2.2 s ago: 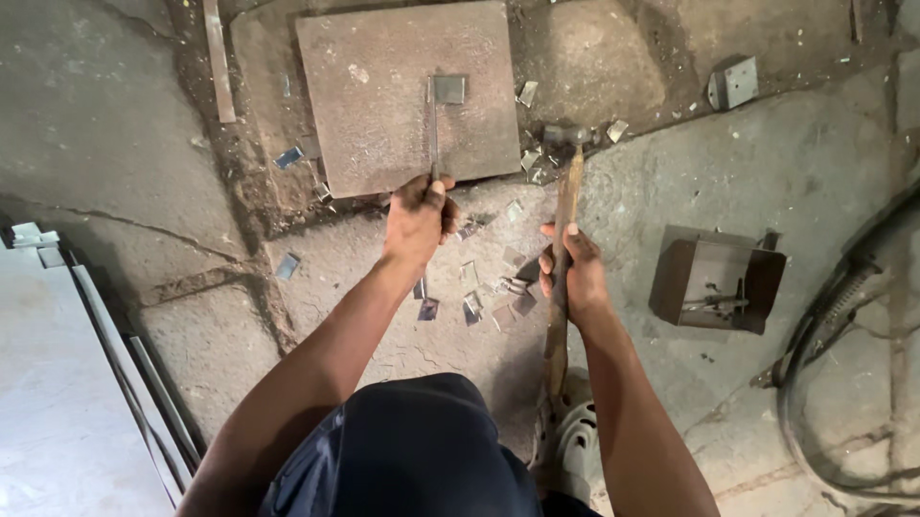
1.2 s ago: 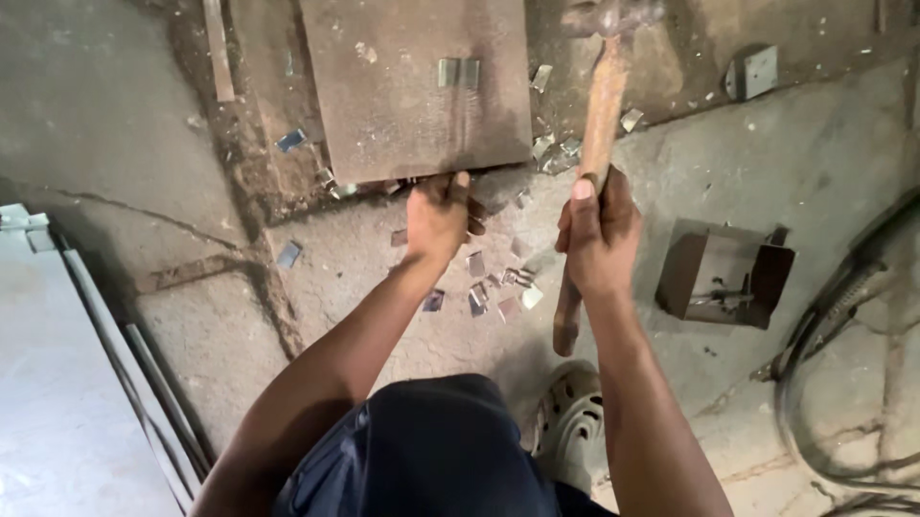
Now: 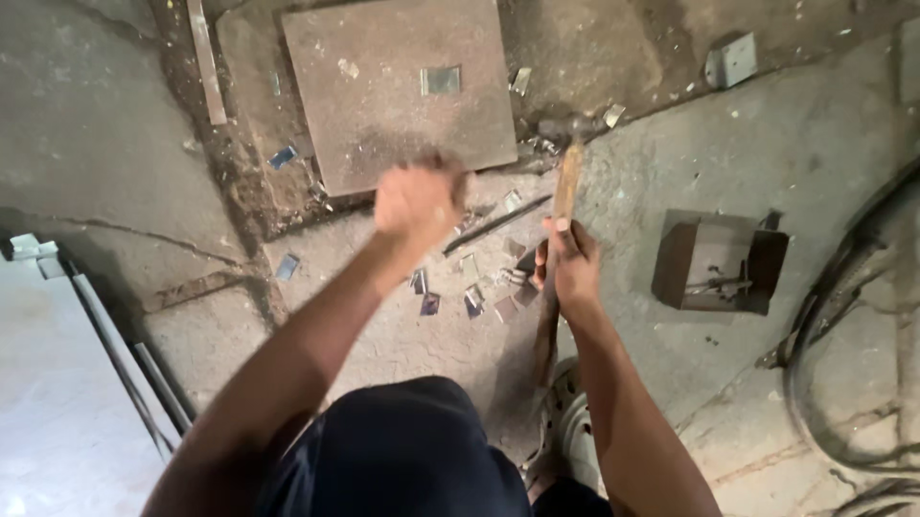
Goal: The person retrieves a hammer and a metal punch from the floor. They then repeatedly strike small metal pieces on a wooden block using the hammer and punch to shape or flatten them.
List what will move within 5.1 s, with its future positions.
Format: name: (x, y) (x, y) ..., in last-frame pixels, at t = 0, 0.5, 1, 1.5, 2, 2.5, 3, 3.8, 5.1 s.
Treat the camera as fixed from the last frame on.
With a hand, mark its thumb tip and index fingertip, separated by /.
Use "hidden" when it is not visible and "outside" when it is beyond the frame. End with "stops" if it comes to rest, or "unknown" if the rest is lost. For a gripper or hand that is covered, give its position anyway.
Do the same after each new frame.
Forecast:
ball-peen hammer with wooden handle: (559, 241) (557, 240) (559, 239) (558, 239) (556, 238) (540, 234) (535, 228) (578, 190) (531, 214)
small rectangular sheet-metal piece: (440, 80) (445, 88) (444, 88) (445, 90) (453, 119) (445, 112) (430, 157) (437, 134) (437, 134)
left hand: (448, 181)/(441, 181) (404, 95)/(409, 86) (412, 95)/(414, 72) (411, 102)/(418, 83) (413, 139)/(427, 119) (424, 126)/(424, 107) (412, 144)/(404, 139) (434, 251)/(433, 231) (475, 146)/(471, 139)
right hand: (558, 218)/(542, 224) (566, 219)/(543, 224) (565, 218)/(543, 224) (565, 219)/(543, 224) (562, 219)/(541, 224) (544, 212)/(526, 220) (541, 201)/(524, 213) (561, 166)/(561, 184) (591, 168)/(594, 173)

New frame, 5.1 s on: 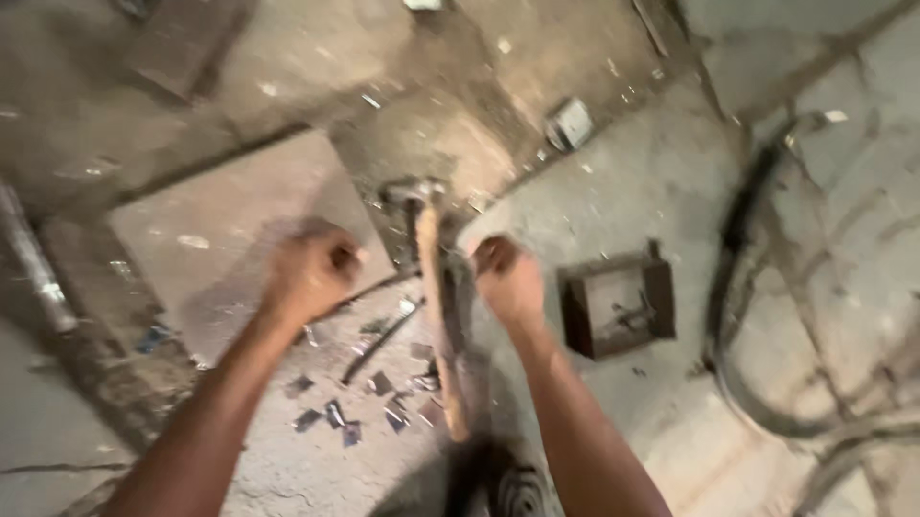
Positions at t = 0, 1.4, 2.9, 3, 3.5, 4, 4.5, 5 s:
ball-peen hammer with wooden handle: (436, 299) (451, 291) (385, 143) (387, 145) (376, 107) (472, 239) (488, 230) (498, 247)
short steel punch: hidden hidden hidden outside (231, 205) (207, 179) (289, 246) (294, 248)
left hand: (360, 254)/(355, 247) (242, 155)/(218, 144) outside outside (239, 205)/(227, 208) (221, 175)/(219, 169) (312, 240)/(288, 228) (309, 240)/(293, 231)
right hand: (478, 243)/(484, 244) (430, 251)/(457, 216) (358, 107)/(392, 73) (356, 109)/(388, 77) (343, 84)/(367, 29) (428, 197)/(430, 201) (464, 210)/(466, 217) (474, 238)/(485, 238)

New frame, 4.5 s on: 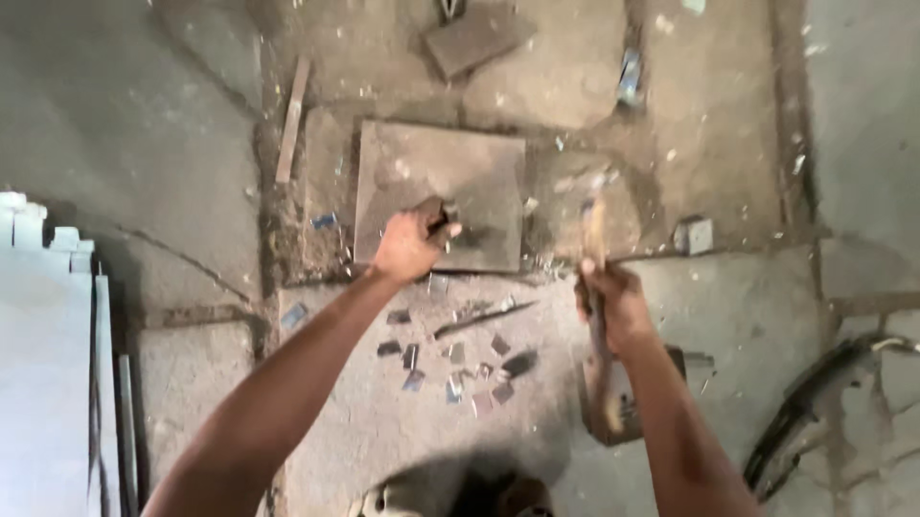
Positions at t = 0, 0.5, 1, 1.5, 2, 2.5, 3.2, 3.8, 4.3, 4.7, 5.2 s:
ball-peen hammer with wooden handle: (597, 290) (608, 305) (580, 313) (597, 313) (588, 315) (555, 299) (528, 340) stops
left hand: (458, 227)/(445, 210) (457, 226)/(447, 213) (450, 226)/(441, 209) (454, 215)/(439, 205) (456, 217)/(436, 214) (460, 221)/(450, 210) (449, 239)/(455, 220) (443, 215)/(440, 220) (436, 235)/(433, 236) (446, 230)/(434, 238) (450, 230)/(438, 225)
right hand: (583, 265)/(579, 273) (589, 288)/(595, 294) (563, 314)/(566, 309) (581, 298)/(578, 290) (569, 300)/(566, 293) (539, 304)/(552, 309) (513, 328)/(513, 329) (513, 322)/(507, 326) stops

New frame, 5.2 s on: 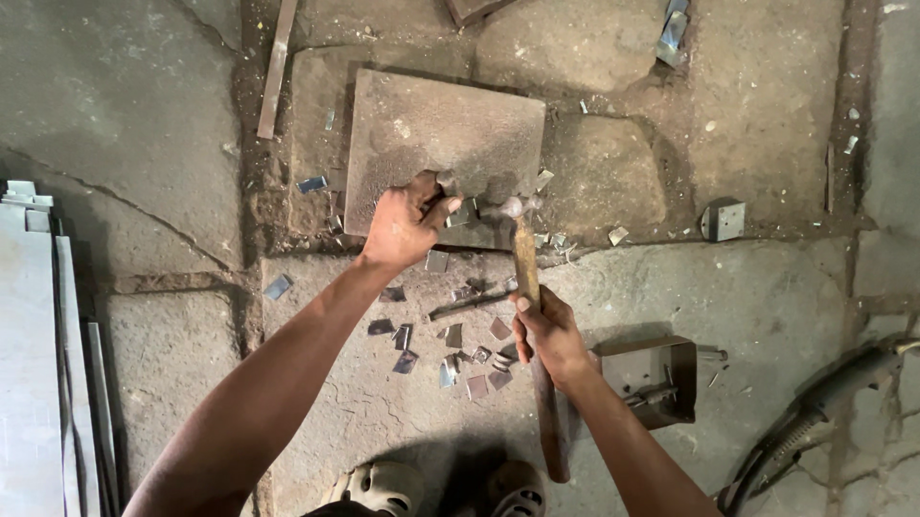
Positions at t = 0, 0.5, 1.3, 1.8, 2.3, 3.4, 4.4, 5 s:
ball-peen hammer with wooden handle: (535, 325) (612, 304) (533, 347) (522, 345) (557, 332) (555, 320) (524, 324) (530, 321)
short steel punch: (436, 194) (457, 213) (424, 206) (422, 209) (427, 211) (447, 227) (409, 198) (417, 201)
left hand: (453, 199)/(440, 192) (463, 218)/(460, 200) (439, 209)/(420, 204) (441, 214)/(434, 209) (446, 213)/(434, 207) (457, 229)/(458, 215) (426, 195)/(414, 197) (433, 201)/(416, 196)
right hand: (520, 297)/(512, 303) (582, 300)/(591, 307) (521, 338)/(516, 331) (507, 330)/(503, 334) (550, 314)/(543, 316) (543, 324)/(561, 319) (508, 320)/(521, 300) (508, 309)/(518, 308)

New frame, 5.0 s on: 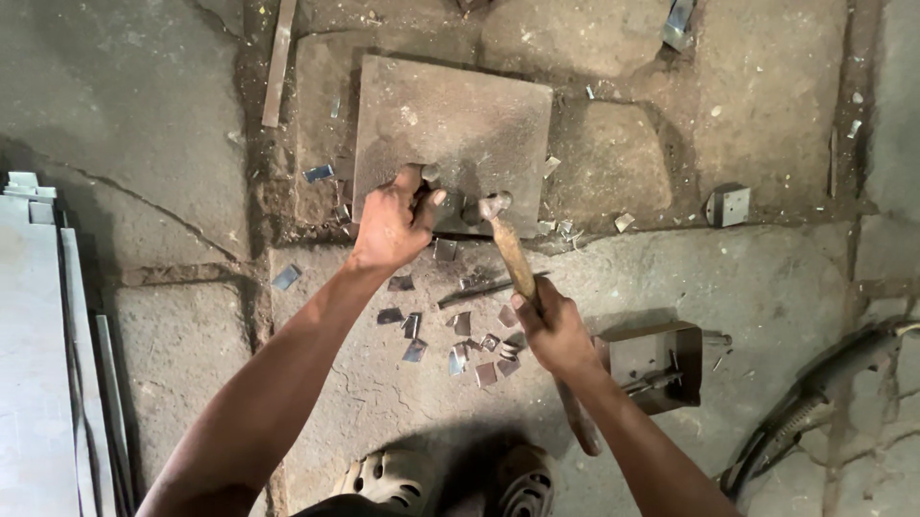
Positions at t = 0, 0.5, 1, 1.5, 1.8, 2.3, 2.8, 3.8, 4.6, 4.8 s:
short steel punch: (423, 190) (436, 199) (412, 186) (416, 190) (419, 181) (425, 182) (422, 181) (408, 177) (408, 186) (412, 188)
left hand: (439, 189)/(421, 184) (439, 204)/(443, 178) (424, 189)/(411, 185) (432, 192)/(414, 191) (433, 183)/(419, 185) (432, 186)/(428, 179) (436, 185)/(421, 183) (428, 179)/(424, 167) (422, 189)/(408, 186) (423, 193)/(416, 174)
right hand: (515, 296)/(524, 296) (515, 298)/(532, 294) (513, 301)/(517, 302) (513, 302)/(515, 308) (512, 302)/(514, 310) (511, 303)/(512, 312) (513, 305)/(515, 312) stops

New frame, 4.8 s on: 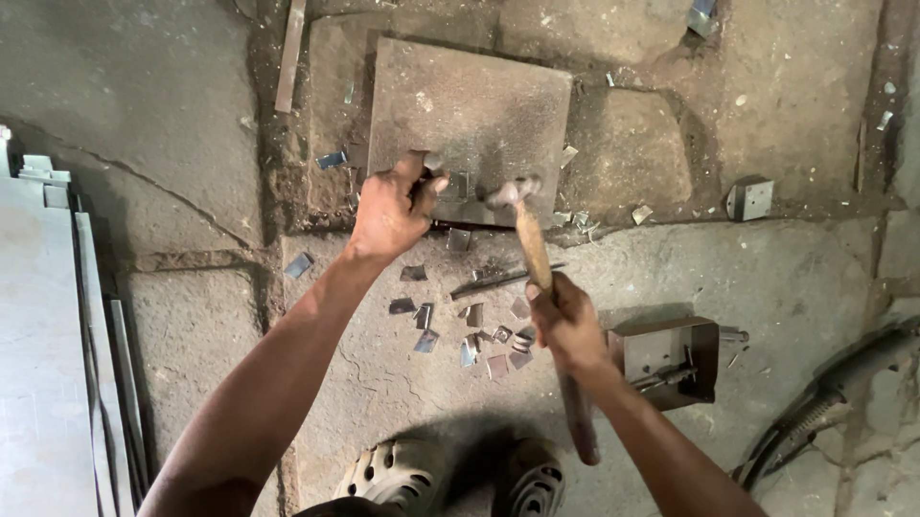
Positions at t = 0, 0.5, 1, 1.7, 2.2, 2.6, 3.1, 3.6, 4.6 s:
ball-peen hammer with wooden handle: (548, 302) (599, 259) (591, 276) (553, 293) (552, 290) (553, 288) (561, 276) (567, 290) (573, 277)
short steel punch: (424, 177) (427, 171) (445, 188) (422, 166) (431, 169) (433, 168) (452, 183) (432, 157) (441, 165)
left hand: (435, 183)/(429, 162) (438, 185)/(426, 158) (430, 195)/(445, 171) (439, 171)/(438, 156) (451, 177)/(441, 168) (453, 173)/(442, 157) (452, 190)/(456, 172) (454, 164)/(430, 161) (449, 174)/(449, 148)
right hand: (528, 290)/(530, 301) (584, 268)/(572, 255) (572, 283)/(567, 276) (536, 275)/(539, 291) (534, 272)/(539, 292) (532, 270)/(540, 288) (545, 279)/(560, 287) (551, 272)/(555, 291) (554, 270)/(558, 281)

